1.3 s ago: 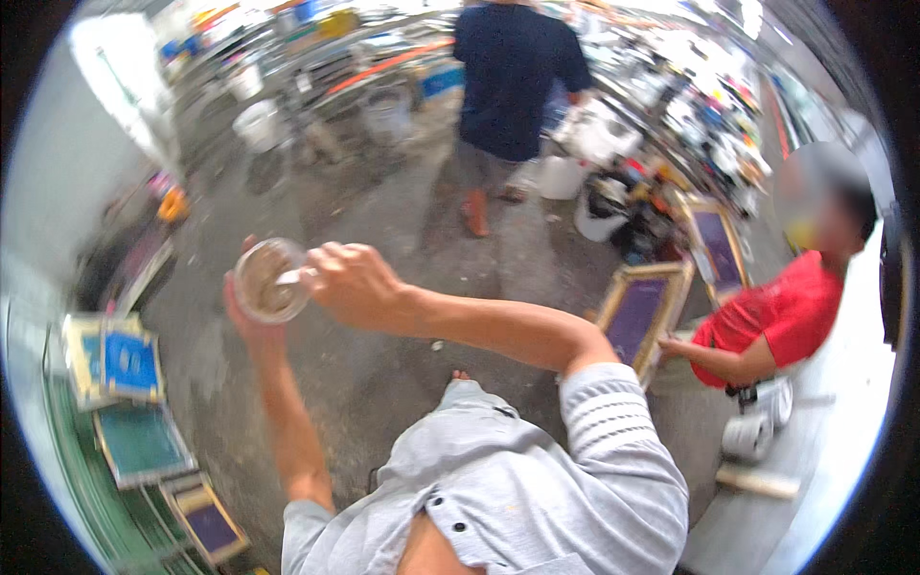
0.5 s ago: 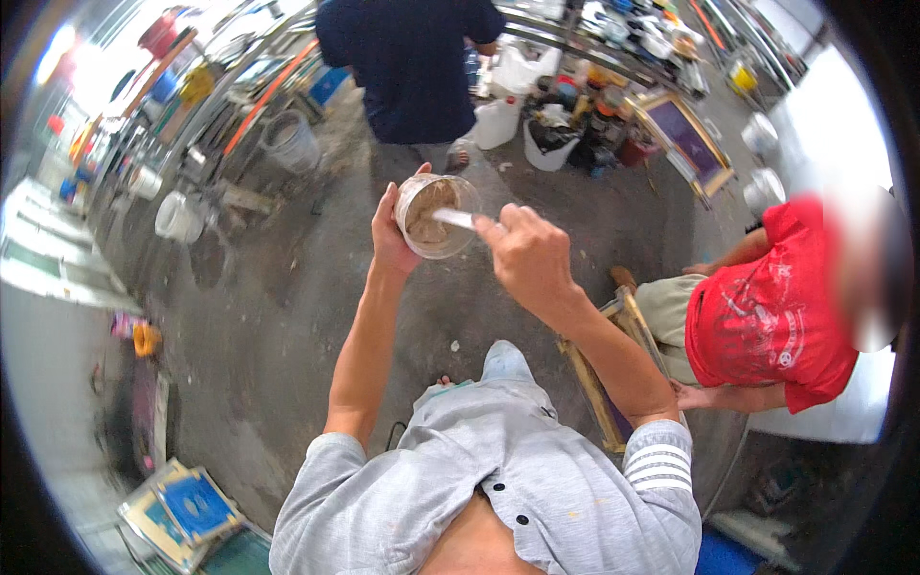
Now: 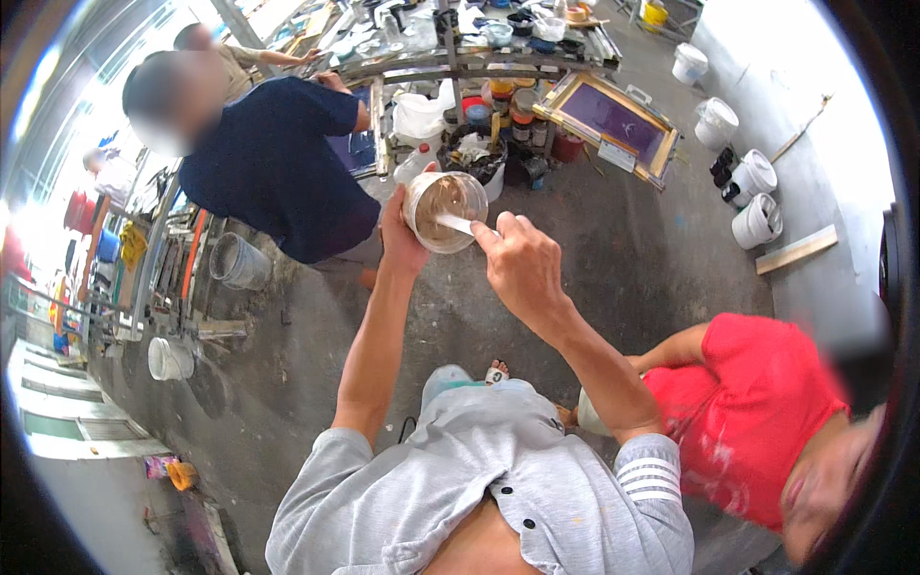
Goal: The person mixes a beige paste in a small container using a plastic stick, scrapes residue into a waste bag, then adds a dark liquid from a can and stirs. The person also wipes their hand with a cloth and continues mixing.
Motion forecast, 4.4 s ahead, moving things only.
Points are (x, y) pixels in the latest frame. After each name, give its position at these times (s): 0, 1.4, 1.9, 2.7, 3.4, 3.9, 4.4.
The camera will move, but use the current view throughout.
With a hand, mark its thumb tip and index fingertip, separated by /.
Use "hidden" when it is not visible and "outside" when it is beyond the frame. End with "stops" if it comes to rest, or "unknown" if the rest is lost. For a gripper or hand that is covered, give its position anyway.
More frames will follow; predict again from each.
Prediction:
clear plastic cup of beige paste: (446, 211) (450, 122) (446, 131) (464, 118) (467, 139) (467, 145) (466, 147)
white plastic mixing stick: (454, 223) (461, 120) (464, 123) (476, 137) (493, 145) (506, 156) (517, 158)
left hand: (399, 184)/(435, 169) (429, 110)/(445, 104) (432, 120)/(440, 114) (455, 107)/(459, 98) (467, 135)/(462, 123) (464, 138)/(458, 129) (463, 140)/(457, 131)
right hand: (491, 245)/(481, 224) (471, 127)/(469, 124) (478, 132)/(476, 126) (483, 139)/(481, 145) (508, 146)/(504, 143) (522, 166)/(514, 158) (535, 166)/(525, 158)

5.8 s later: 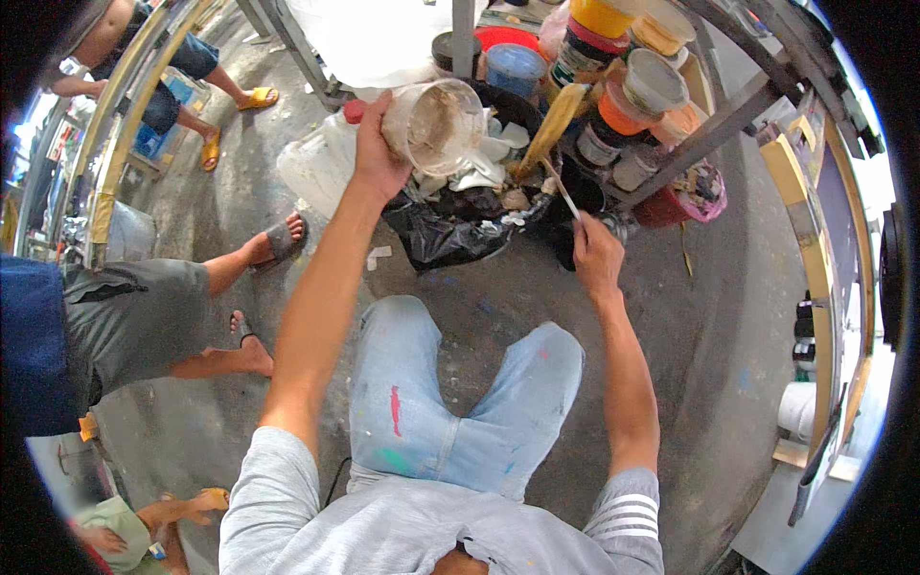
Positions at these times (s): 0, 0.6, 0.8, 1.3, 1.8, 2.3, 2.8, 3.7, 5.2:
clear plastic cup of beige paste: (434, 126) (461, 133) (453, 132) (448, 119) (443, 106) (445, 108) (444, 106) (449, 107) (399, 117)
white plastic mixing stick: (562, 190) (469, 157) (472, 144) (477, 146) (477, 95) (486, 100) (470, 129) (504, 113) (543, 171)
left hand: (381, 94)/(418, 91) (418, 84)/(469, 82) (408, 81)/(461, 79) unknown
right hand: (583, 223)/(584, 209) (496, 196)/(492, 173) (507, 183)/(504, 160) (514, 176)/(510, 163) (524, 131)/(520, 122) (524, 124)/(523, 126) (509, 145)/(507, 141) (531, 150)/(529, 131) (567, 203)/(566, 183)

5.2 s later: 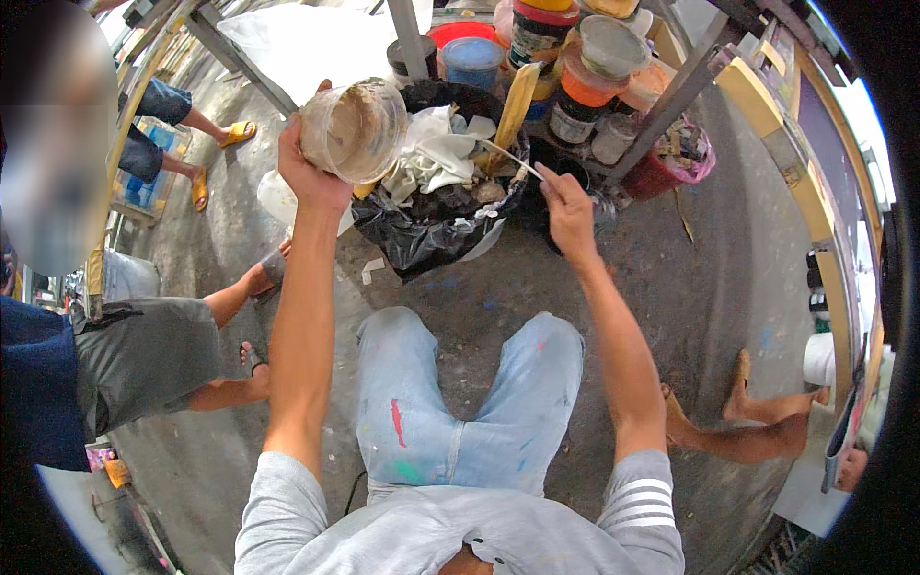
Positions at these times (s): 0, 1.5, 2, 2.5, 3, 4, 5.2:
clear plastic cup of beige paste: (354, 131) (378, 149) (374, 151) (365, 149) (399, 146) (422, 158) (424, 136)
white plastic mixing stick: (513, 158) (529, 169) (575, 182) (533, 180) (602, 206) (476, 121) (477, 120)
left hand: (288, 117)/(328, 88) (313, 132)/(350, 102) (315, 137)/(354, 109) (318, 142)/(371, 108) (344, 134)/(394, 111) (413, 104)/(439, 145) (383, 86)/(430, 97)
right hand: (543, 187)/(539, 166) (556, 189)/(550, 196) (594, 202)/(584, 202) (548, 214)/(548, 198) (606, 235)/(605, 223) (521, 142)/(522, 139) (519, 162)/(529, 167)

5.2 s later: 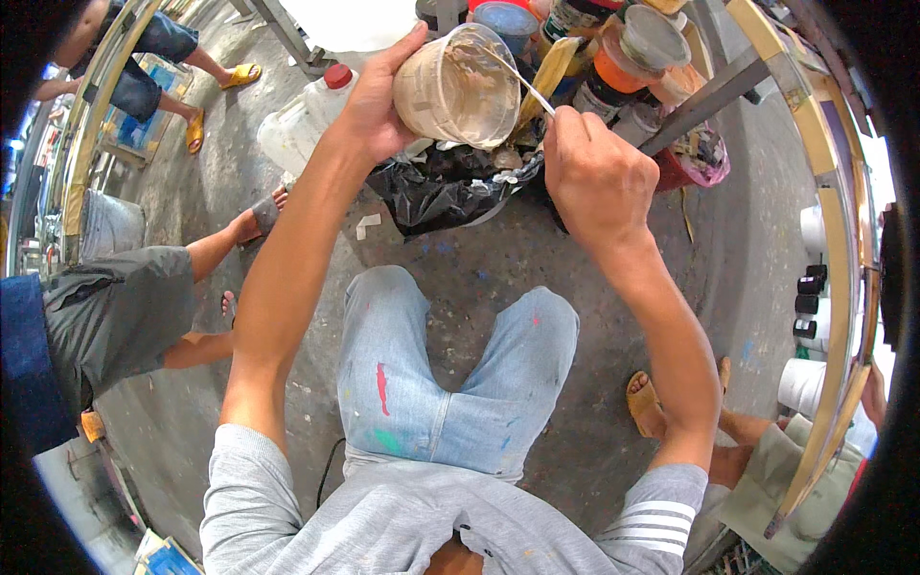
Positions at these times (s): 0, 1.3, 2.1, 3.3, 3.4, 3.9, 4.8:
clear plastic cup of beige paste: (457, 88) (447, 109) (442, 112) (451, 147) (458, 158) (469, 204) (457, 214)
white plastic mixing stick: (520, 79) (507, 91) (501, 97) (531, 177) (541, 184) (611, 215) (520, 222)
left hand: (421, 29)/(470, 49) (429, 55)/(464, 74) (422, 50)/(455, 73) (381, 113)/(445, 108) (391, 119)/(455, 119) (416, 156)/(481, 180) (429, 150)/(460, 164)
right hand: (558, 130)/(568, 137) (551, 118)/(556, 119) (543, 122)/(551, 124) (572, 212)/(569, 200) (584, 227)/(582, 212) (645, 269)/(646, 250) (554, 244)/(529, 215)

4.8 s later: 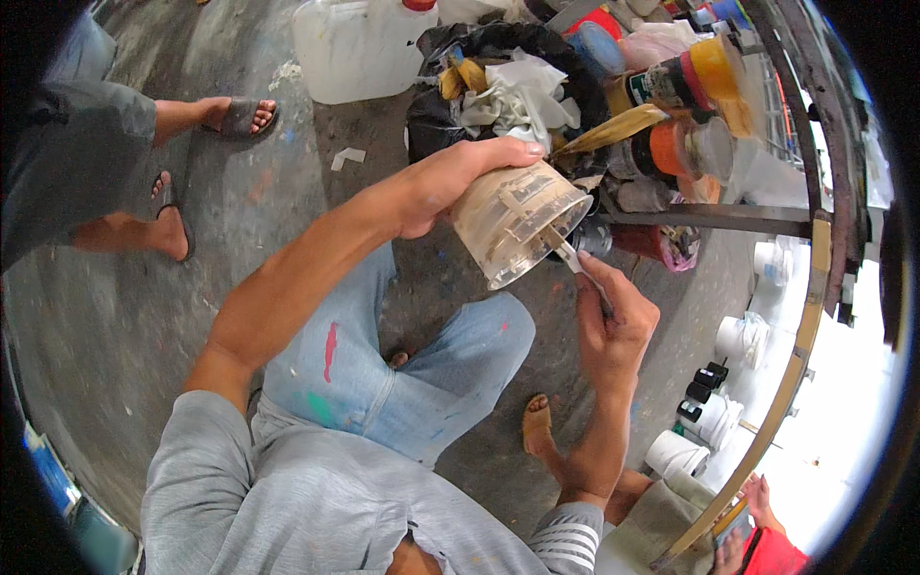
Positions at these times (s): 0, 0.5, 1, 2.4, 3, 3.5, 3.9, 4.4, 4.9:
clear plastic cup of beige paste: (519, 220) (507, 195) (517, 194) (355, 152) (407, 184) hidden hidden outside (740, 537)
white plastic mixing stick: (568, 254) (539, 259) (559, 249) (577, 206) (559, 307) outside outside outside (691, 544)
left hand: (533, 148)/(540, 173) (485, 130)/(531, 140) (491, 129)/(544, 135) (303, 115)/(354, 109) (329, 134)/(414, 135) unknown
right hand: (585, 287)/(584, 255) (557, 280)/(561, 267) (573, 282)/(583, 266) (579, 248)/(585, 230) (554, 336)/(559, 324) outside outside outside outside

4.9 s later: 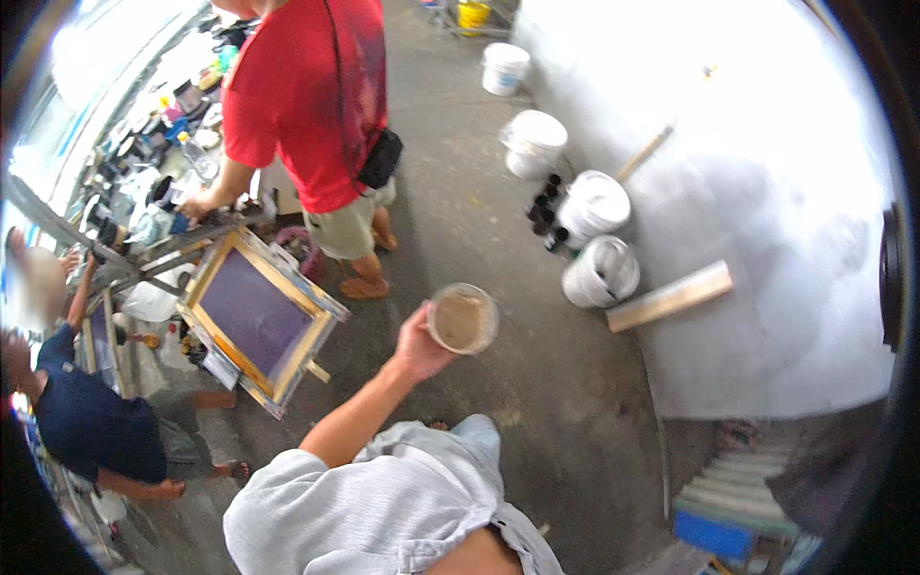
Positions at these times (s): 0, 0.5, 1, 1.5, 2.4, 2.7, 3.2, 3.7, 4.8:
clear plastic cup of beige paste: (461, 319) (491, 183) (436, 86) (362, 67) (301, 28) (288, 40) (267, 57) stops
white plastic mixing stick: (546, 348) (591, 283) (537, 134) (465, 75) (394, 28) (346, 16) (296, 10) (295, 11) outside
black can with gray lid and white label: hidden hidden (256, 33) (256, 33) (256, 33) (256, 33) (256, 33) (256, 33) (256, 13)
left hand: (429, 302)/(460, 299) (460, 181)/(477, 178) (411, 96)/(421, 89) (348, 87)/(347, 83) (292, 42)/(293, 40) (288, 53)/(286, 59) (264, 77)/(265, 77) (266, 81)/(265, 85) (265, 14)/(248, 22)
right hand: (542, 512)/(524, 521) (592, 298)/(586, 298) (538, 138)/(535, 139) (469, 80)/(468, 80) (399, 29)/(399, 30) (352, 15)/(352, 17) (303, 7)/(303, 9) (302, 8)/(302, 10) outside/(293, 0)

